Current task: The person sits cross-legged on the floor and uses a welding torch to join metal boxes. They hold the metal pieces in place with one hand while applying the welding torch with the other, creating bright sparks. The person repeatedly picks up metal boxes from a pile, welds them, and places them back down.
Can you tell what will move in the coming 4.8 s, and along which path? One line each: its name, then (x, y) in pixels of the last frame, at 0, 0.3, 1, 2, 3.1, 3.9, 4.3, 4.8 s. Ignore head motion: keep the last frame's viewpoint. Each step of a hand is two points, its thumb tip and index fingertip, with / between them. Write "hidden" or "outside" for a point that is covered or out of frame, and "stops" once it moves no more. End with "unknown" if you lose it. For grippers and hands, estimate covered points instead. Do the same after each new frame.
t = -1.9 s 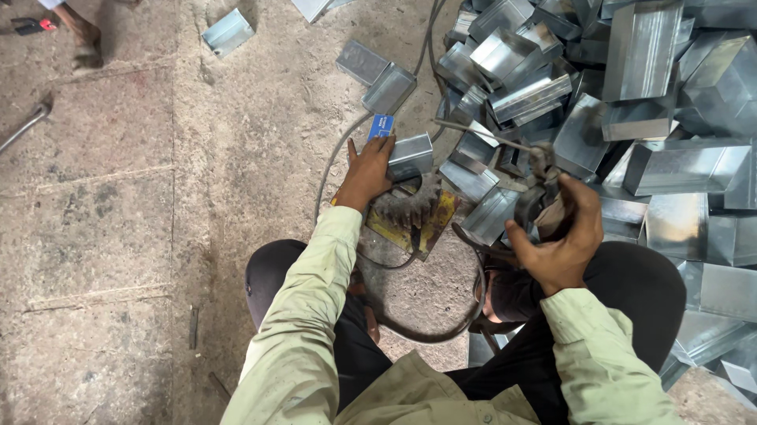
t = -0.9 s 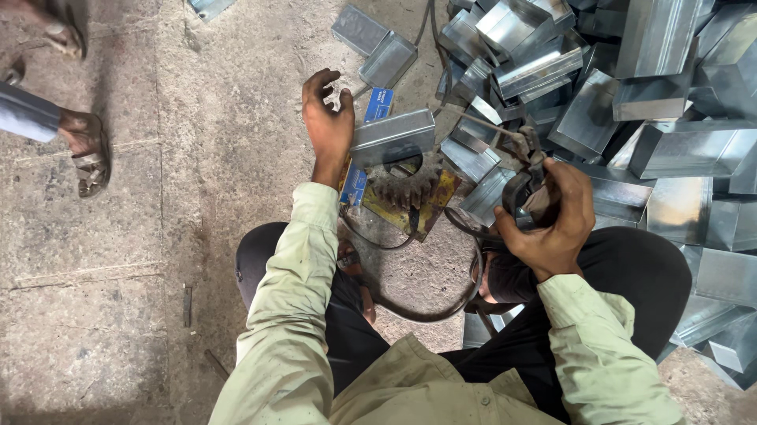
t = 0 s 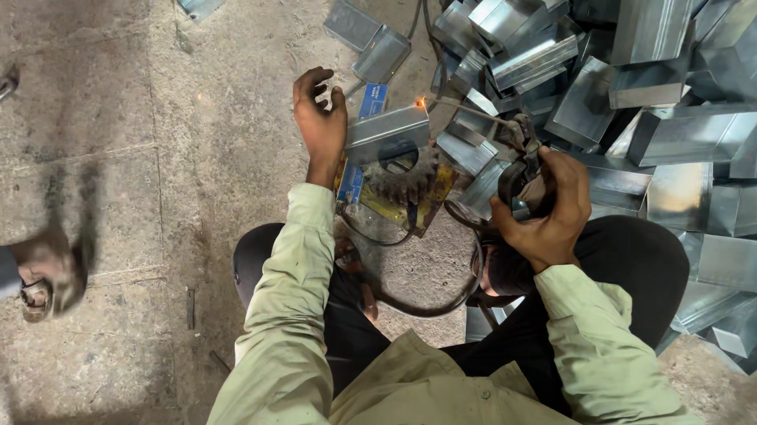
welding electrode holder with rod: (528, 161) (521, 159) (529, 150) (531, 163) (516, 172) (570, 171) (575, 169) (557, 174)
galvanized rectangular metal box: (388, 132) (388, 132) hidden (368, 122) hidden (369, 136) (370, 137) (383, 137)
left hand: (338, 90)/(329, 72) (337, 89)/(329, 71) (332, 87)/(321, 67) (372, 119)/(365, 117) (372, 122)/(366, 124) (376, 125)/(370, 123) (385, 156)/(392, 140) (409, 127)/(402, 105)
right hand: (499, 195)/(542, 151) (496, 195)/(538, 150) (500, 193)/(546, 147) (500, 200)/(549, 156) (494, 212)/(518, 169) (531, 198)/(594, 161) (535, 200)/(599, 158) (522, 205)/(577, 159)

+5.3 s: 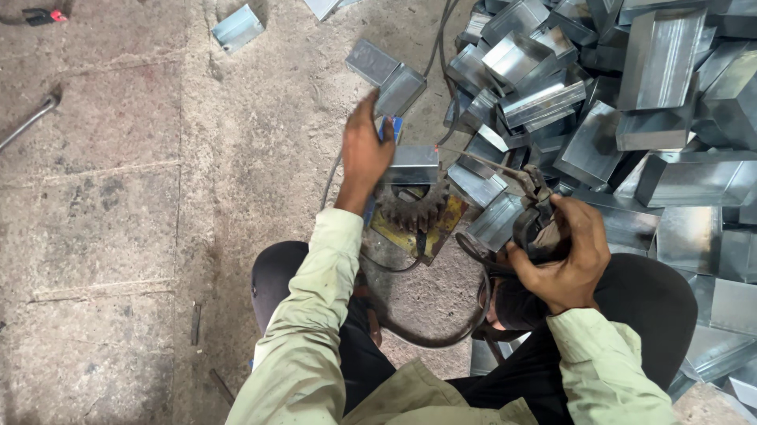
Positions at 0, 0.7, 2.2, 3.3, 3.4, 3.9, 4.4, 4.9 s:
welding electrode holder with rod: (542, 207) (533, 204) (560, 209) (544, 210) stops
galvanized rectangular metal box: (399, 165) (399, 165) (399, 155) (400, 151) stops
left hand: (386, 121)/(373, 92) (358, 112)/(348, 83) (398, 150)/(395, 151) (399, 148)/(407, 160) stops
right hand: (515, 241)/(555, 197) (510, 235)/(548, 195) (524, 241)/(581, 203) (517, 243)/(560, 202) stops

